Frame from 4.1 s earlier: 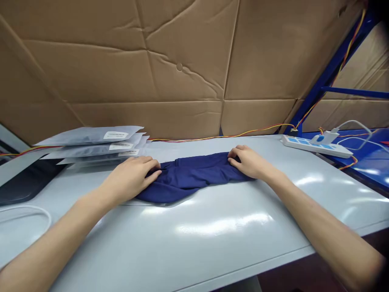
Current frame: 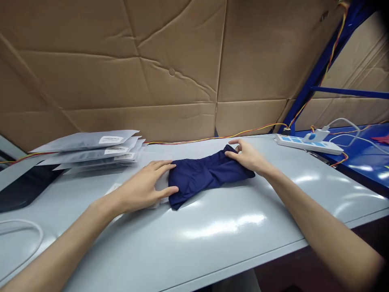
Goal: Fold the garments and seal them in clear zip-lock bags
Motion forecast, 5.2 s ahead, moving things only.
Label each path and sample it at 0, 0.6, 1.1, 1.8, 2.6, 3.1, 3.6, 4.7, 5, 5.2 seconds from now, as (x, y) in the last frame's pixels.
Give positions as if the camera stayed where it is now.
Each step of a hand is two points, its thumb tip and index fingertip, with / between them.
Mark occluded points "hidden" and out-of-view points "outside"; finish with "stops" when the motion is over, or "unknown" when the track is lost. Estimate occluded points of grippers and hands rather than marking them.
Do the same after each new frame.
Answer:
navy blue garment: (208, 174) (211, 173) (197, 181) (196, 191) (208, 190) (210, 192) (208, 196) (183, 198) (183, 197) (185, 192)
frosted zip-lock bag with label: (135, 187) (135, 187) (135, 187) (135, 187) (131, 186) (150, 176) (152, 177) (156, 175) (162, 170) (169, 168)
left hand: (177, 188)/(176, 166) (186, 188)/(183, 164) (183, 189)/(182, 160) (188, 185)/(190, 174) (176, 175)/(167, 166) (170, 182)/(178, 174) (175, 179)/(177, 175) (174, 167)/(173, 174) (180, 171)/(179, 176) (178, 173)/(179, 175)
right hand: (225, 152)/(228, 144) (216, 144)/(217, 137) (187, 157)/(188, 150) (193, 178)/(195, 179) (204, 175)/(203, 169) (208, 176)/(206, 174) (206, 181)/(201, 179) (186, 187)/(189, 195) (190, 185)/(189, 194) (194, 183)/(189, 186)

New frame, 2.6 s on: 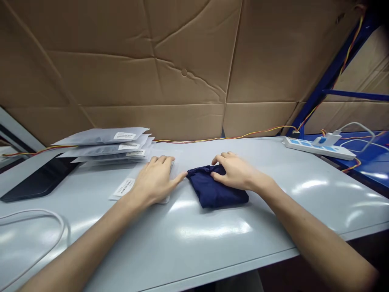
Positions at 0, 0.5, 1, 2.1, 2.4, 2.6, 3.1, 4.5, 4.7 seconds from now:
navy blue garment: (217, 188) (219, 190) (218, 194) (194, 194) (194, 194) (196, 189) (196, 177) (195, 169) (195, 169)
frosted zip-lock bag with label: (145, 180) (162, 171) (163, 172) (169, 170) (175, 166) (181, 164) (187, 160) (191, 155) (189, 155)
left hand: (186, 171)/(177, 163) (181, 179)/(188, 171) (185, 175)/(186, 173) (186, 164)/(184, 170) (191, 168)/(190, 172) (189, 170)/(190, 172) (178, 169)/(177, 173) (189, 178)/(179, 163) (187, 180)/(179, 166)
right hand: (213, 173)/(212, 168) (218, 175)/(215, 172) (215, 179)/(211, 177) (196, 183)/(199, 192) (200, 182)/(199, 190) (204, 180)/(199, 183) (195, 190)/(189, 174) (210, 167)/(210, 158) (208, 171)/(209, 158)

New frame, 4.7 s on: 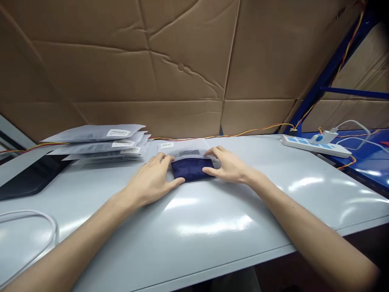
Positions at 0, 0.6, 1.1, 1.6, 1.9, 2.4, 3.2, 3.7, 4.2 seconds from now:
navy blue garment: (191, 167) (190, 166) (193, 164) (195, 162) (196, 158) (194, 156) (194, 154) (192, 151) (197, 162)
frosted zip-lock bag with label: (185, 152) (186, 154) (190, 156) (191, 156) (193, 156) (195, 155) (194, 153) (192, 151) (197, 163)
left hand: (183, 178)/(176, 164) (174, 170)/(171, 167) (177, 171)/(179, 170) (178, 171)/(186, 167) (179, 183)/(191, 167) (184, 178)/(186, 178) (186, 170)/(185, 175) (177, 159)/(178, 166) (190, 181)/(192, 185)
right hand: (205, 169)/(205, 156) (205, 171)/(203, 158) (208, 165)/(206, 156) (213, 161)/(209, 154) (219, 157)/(216, 152) (194, 179)/(190, 172) (195, 169)/(199, 175) (214, 153)/(213, 158) (222, 150)/(221, 150)

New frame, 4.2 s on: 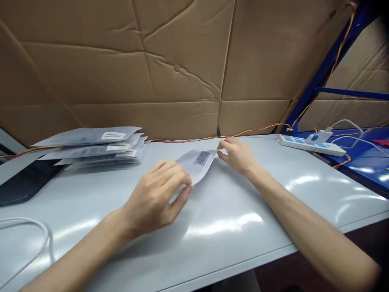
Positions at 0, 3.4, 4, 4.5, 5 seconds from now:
stack of bagged garments: (97, 151) hidden (220, 140) stops
frosted zip-lock bag with label: (89, 137) hidden (221, 127) (225, 126) (211, 129)
right hand: (220, 151)/(219, 151) (200, 176)/(205, 164) (238, 152)/(244, 152) (258, 129)/(255, 120) (238, 132)/(235, 130)

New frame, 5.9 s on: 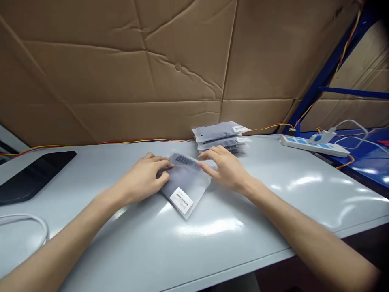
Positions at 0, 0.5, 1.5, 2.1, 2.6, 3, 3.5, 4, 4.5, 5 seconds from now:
frosted zip-lock bag with label: (184, 182) (181, 206) (188, 204) (179, 197) (173, 188) (172, 188) (176, 192) (179, 196) (182, 196) (183, 195)
navy blue garment: (184, 178) (184, 197) (190, 194) (182, 186) (176, 180) (175, 180) (178, 184) (181, 187) (184, 189) (186, 186)
left hand: (168, 173)/(175, 168) (198, 209)/(201, 174) (206, 204)/(201, 178) (194, 181)/(187, 171) (186, 174)/(179, 166) (186, 173)/(180, 166) (189, 179)/(186, 166) (193, 183)/(191, 167) (197, 186)/(196, 167) (196, 183)/(192, 162)
right hand: (200, 164)/(199, 161) (206, 163)/(208, 166) (208, 167)/(211, 173) (203, 180)/(209, 185) (202, 188)/(208, 193) (203, 192)/(212, 194) (203, 179)/(200, 180) (199, 171)/(200, 174) (197, 176)/(201, 181) (203, 177)/(208, 182)

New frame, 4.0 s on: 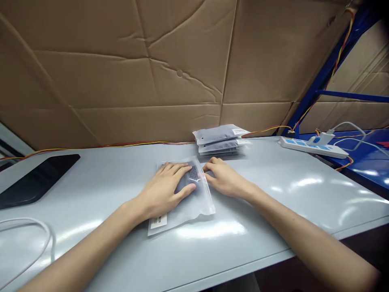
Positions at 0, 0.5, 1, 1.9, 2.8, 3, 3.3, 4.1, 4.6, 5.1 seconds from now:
frosted zip-lock bag with label: (181, 197) (184, 198) (186, 197) (172, 198) (139, 193) (140, 192) (129, 184) stops
navy blue garment: (183, 189) (186, 191) (188, 188) (211, 172) (208, 177) (207, 178) (201, 179) (206, 183) (198, 179) (207, 176)
left hand: (194, 185)/(193, 169) (198, 187)/(197, 169) (198, 185)/(194, 164) (186, 185)/(185, 167) (164, 165)/(157, 171) (169, 168)/(165, 167) (187, 183)/(192, 178) (189, 184)/(195, 179) (174, 175)/(181, 179) (191, 181)/(191, 175)
right hand: (201, 173)/(202, 176) (198, 178)/(203, 183) (204, 179)/(209, 184) (225, 163)/(226, 165) (217, 166)/(214, 172) (210, 164)/(210, 170) (192, 170)/(202, 174) (205, 172)/(209, 177) (216, 162)/(214, 162) (220, 152)/(218, 153)

